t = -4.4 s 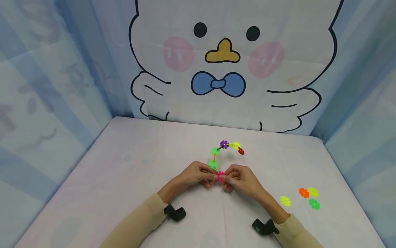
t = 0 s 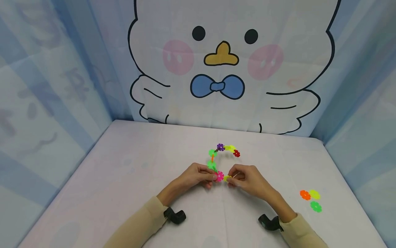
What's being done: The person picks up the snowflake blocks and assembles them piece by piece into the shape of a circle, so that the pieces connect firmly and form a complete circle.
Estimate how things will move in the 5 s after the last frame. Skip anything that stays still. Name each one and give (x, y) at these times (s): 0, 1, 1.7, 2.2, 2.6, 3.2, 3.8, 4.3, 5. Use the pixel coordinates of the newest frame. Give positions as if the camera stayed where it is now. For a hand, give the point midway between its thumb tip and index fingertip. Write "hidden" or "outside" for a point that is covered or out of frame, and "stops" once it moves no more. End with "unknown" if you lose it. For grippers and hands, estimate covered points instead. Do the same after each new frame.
orange snowflake block: (305, 195) (305, 195) (305, 195) (305, 195) (305, 195) (305, 195) (304, 194) (305, 193) (270, 182)
right hand: (229, 180) (227, 179) (226, 179) (226, 179) (240, 178) (287, 180) (304, 191) (304, 190) (270, 179)

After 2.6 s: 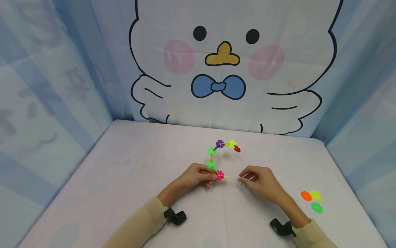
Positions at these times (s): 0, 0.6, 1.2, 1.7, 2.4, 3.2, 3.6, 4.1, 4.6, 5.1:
orange snowflake block: (306, 196) (306, 196) (305, 194) (306, 194) (271, 183) (239, 180) (234, 179) (233, 179) stops
right hand: (241, 178) (288, 181) (305, 192) (305, 191) (271, 180) (240, 177) (235, 178) (234, 177) stops

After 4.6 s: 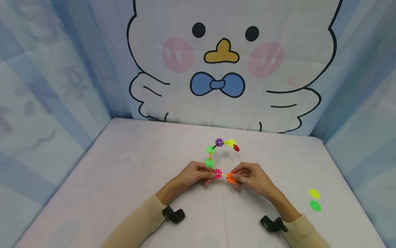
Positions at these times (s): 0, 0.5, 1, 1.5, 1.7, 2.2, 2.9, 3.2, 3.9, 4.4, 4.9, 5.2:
multicolored snowflake block chain: (215, 149) (215, 150) (218, 148) (226, 148) stops
yellow snowflake block: (224, 176) (224, 176) (222, 175) (220, 173) (217, 173) stops
orange snowflake block: (231, 178) (230, 178) (228, 179) (224, 178) (222, 179) stops
yellow snowflake block: (314, 194) (314, 194) (314, 194) (314, 194) (314, 194) (314, 194) (314, 194) (314, 193) (314, 192) (298, 185) (249, 179) (236, 179)
right hand: (232, 176) (231, 176) (231, 179) (228, 180) (225, 181) (226, 180) (289, 180) (311, 187) (313, 190) (297, 185) (252, 179) (238, 179)

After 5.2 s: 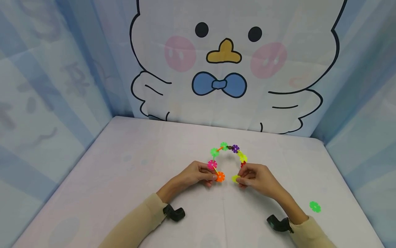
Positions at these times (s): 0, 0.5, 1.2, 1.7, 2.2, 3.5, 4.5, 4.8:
yellow snowflake block: (236, 180) (228, 178) stops
right hand: (239, 179) (231, 180) (229, 180) (228, 180) (228, 180) (229, 177) (312, 198) (314, 204)

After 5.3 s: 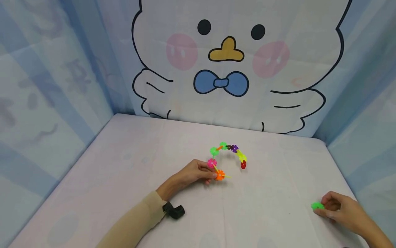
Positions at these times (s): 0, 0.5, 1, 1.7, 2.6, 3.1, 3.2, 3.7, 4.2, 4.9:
multicolored snowflake block chain: (223, 147) (223, 147) (224, 147) (223, 147) (223, 147) (223, 147) (223, 147) (225, 146) (228, 143) (232, 144)
yellow snowflake block: (216, 169) (216, 169) (216, 169) (216, 169) (215, 169) (215, 169) (215, 170) (216, 166) (214, 161) (213, 157)
orange snowflake block: (220, 175) (220, 175) (220, 175) (220, 175) (219, 175) (219, 175) (219, 176) (219, 172) (217, 167) (215, 164)
yellow snowflake block: (227, 176) (227, 176) (227, 177) (227, 177) (226, 177) (226, 177) (225, 178) (225, 174) (222, 171) (220, 169)
green snowflake block: (317, 206) (296, 193) (257, 184) (235, 178) (233, 178) (232, 178) (231, 179) (231, 176) (228, 174) (226, 173)
right hand: (316, 205) (297, 191) (259, 181) (237, 177) (235, 176) (235, 176) (234, 177) (233, 174) (230, 172) (249, 157)

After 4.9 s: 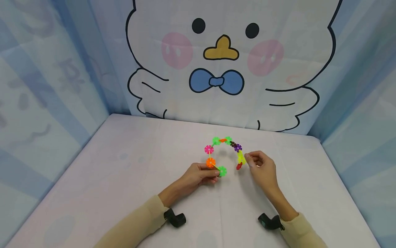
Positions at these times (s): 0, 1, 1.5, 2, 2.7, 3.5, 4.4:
multicolored snowflake block chain: (228, 142) (228, 144) (228, 144) (227, 144) (228, 142) (227, 145) (221, 159)
yellow snowflake block: (210, 156) (210, 157) (209, 158) (209, 158) (207, 156) (206, 156) (201, 169)
orange snowflake block: (211, 163) (212, 164) (211, 165) (210, 165) (208, 163) (207, 163) (203, 175)
yellow snowflake block: (217, 167) (217, 168) (218, 168) (217, 168) (215, 166) (213, 167) (208, 180)
green snowflake block: (222, 171) (223, 172) (224, 172) (223, 172) (221, 170) (218, 170) (213, 182)
left hand: (220, 173) (220, 173) (222, 173) (221, 173) (220, 171) (212, 172) (200, 176)
right hand: (245, 156) (239, 164) (236, 164) (235, 164) (233, 166) (231, 167) (227, 179)

